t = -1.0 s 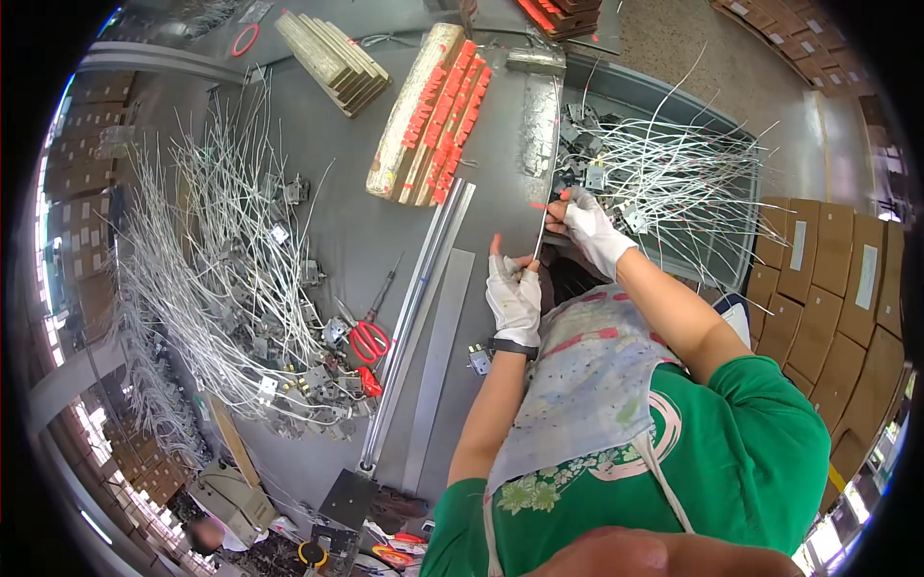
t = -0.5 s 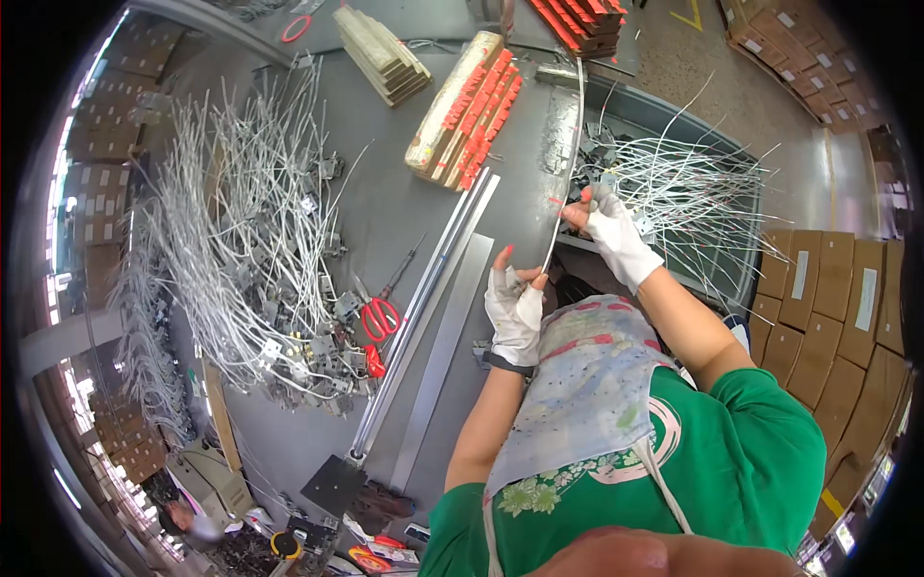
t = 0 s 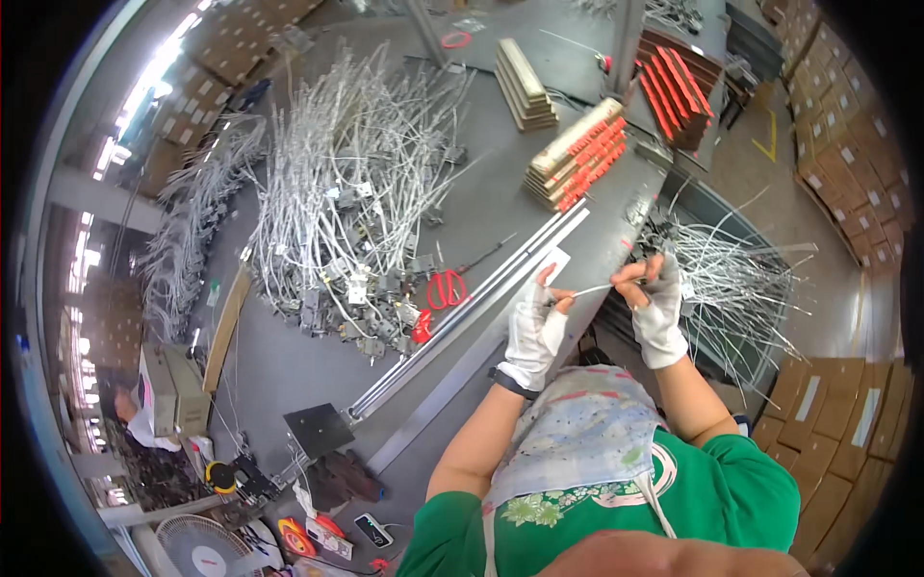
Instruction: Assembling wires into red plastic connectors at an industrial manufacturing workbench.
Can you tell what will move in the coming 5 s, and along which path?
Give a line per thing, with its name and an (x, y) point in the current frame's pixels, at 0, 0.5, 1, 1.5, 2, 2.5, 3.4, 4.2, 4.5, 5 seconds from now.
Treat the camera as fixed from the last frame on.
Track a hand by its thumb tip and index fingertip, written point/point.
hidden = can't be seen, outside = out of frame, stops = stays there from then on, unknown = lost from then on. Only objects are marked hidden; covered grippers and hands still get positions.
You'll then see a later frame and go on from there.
white wire with gray metal switch: (603, 287) (734, 249) hidden hidden hidden hidden hidden hidden hidden hidden
white wire with gray metal switch: hidden hidden (342, 302) (465, 304) (587, 278) (620, 258) (623, 263) (618, 253) (626, 256) (636, 245)
left hand: (566, 301)/(553, 265) (562, 317)/(538, 318) (388, 312)/(378, 310) (490, 339)/(502, 337) (564, 339)/(568, 323) (605, 288)/(601, 269) (617, 281)/(606, 257) (597, 267)/(595, 241) (609, 271)/(597, 239) (625, 257)/(615, 230)
right hand: (618, 284)/(648, 273) (756, 220)/(753, 225) (741, 244)/(736, 250) (526, 309)/(521, 282) (599, 235)/(592, 235) (626, 223)/(619, 226) (630, 252)/(625, 259) (639, 244)/(637, 237) (644, 246)/(640, 238) (648, 236)/(642, 239)

